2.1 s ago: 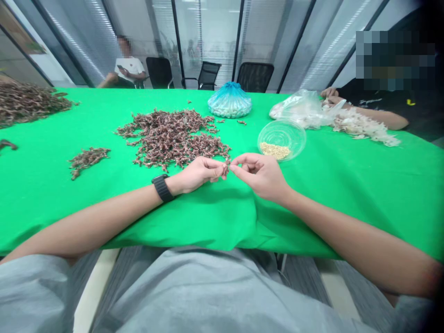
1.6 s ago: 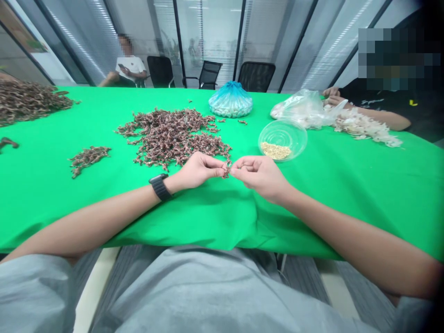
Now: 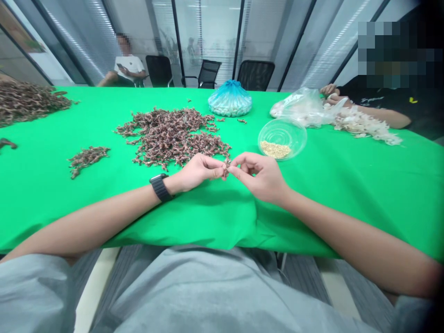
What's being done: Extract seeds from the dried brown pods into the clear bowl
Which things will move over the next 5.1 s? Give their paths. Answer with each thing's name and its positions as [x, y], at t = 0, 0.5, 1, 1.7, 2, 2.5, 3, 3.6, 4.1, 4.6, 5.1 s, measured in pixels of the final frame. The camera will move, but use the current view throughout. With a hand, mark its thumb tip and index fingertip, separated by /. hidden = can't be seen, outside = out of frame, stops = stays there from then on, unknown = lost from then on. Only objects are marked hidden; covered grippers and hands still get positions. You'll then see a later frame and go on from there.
left hand: [229, 174]/[225, 180] [230, 171]/[225, 174] [231, 177]/[228, 176] [229, 173]/[225, 179] [228, 171]/[224, 179] [228, 170]/[223, 180] [227, 171]/[224, 180] [228, 171]/[224, 179] [226, 165]/[222, 174] [228, 170]/[228, 175] [228, 173]/[227, 180]

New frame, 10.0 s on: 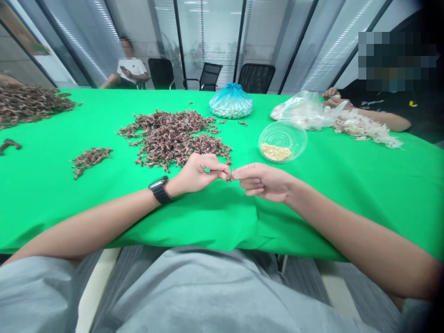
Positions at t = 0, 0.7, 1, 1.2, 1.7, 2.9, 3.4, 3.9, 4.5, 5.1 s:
left hand: [232, 178]/[233, 178] [231, 175]/[228, 181] [229, 175]/[228, 181] [230, 176]/[228, 181] [231, 178]/[230, 174] [230, 174]/[228, 181] [234, 183]/[232, 181] [231, 179]/[232, 175] [229, 170]/[226, 178] [232, 176]/[230, 176]
right hand: [232, 177]/[237, 180] [231, 175]/[233, 175] [231, 172]/[232, 170] [234, 173]/[232, 173] [229, 174]/[232, 179] [232, 173]/[231, 173] [230, 181]/[237, 185] [233, 173]/[238, 180] [235, 170]/[234, 167] [229, 170]/[234, 178]

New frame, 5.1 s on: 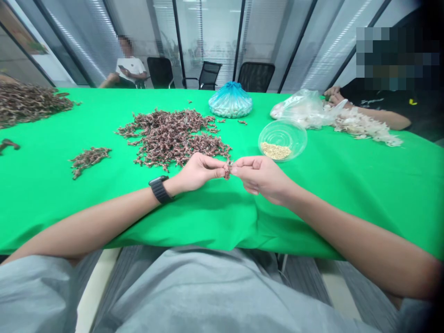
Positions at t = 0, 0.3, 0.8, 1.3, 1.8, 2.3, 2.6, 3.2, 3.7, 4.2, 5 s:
left hand: [231, 175]/[229, 175] [230, 176]/[229, 175] [230, 172]/[220, 182] [231, 176]/[229, 178] [230, 179]/[230, 177] [232, 178]/[231, 178] [232, 180]/[230, 180] [232, 172]/[227, 178] [234, 175]/[227, 179] [234, 174]/[226, 172] [234, 173]/[227, 173]
right hand: [229, 169]/[234, 177] [230, 169]/[235, 177] [236, 174]/[231, 170] [234, 175]/[232, 178] [229, 178]/[234, 181] [230, 176]/[236, 179] [232, 178]/[235, 182] [234, 173]/[236, 179] [233, 175]/[240, 185] [232, 172]/[235, 185] [236, 171]/[241, 182]

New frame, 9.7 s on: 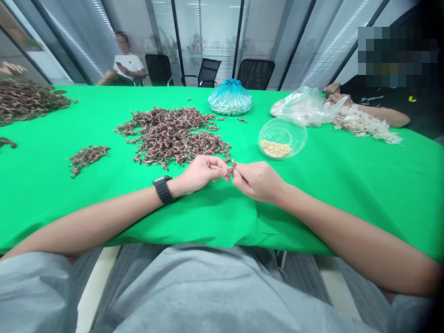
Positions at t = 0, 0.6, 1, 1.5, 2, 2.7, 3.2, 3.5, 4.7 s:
right hand: [233, 174]/[240, 183] [232, 174]/[241, 184] [230, 177]/[242, 187] [232, 181]/[235, 189] [232, 176]/[242, 183] [233, 174]/[243, 184] [230, 177]/[243, 187] [231, 174]/[237, 189] [231, 169]/[231, 179]

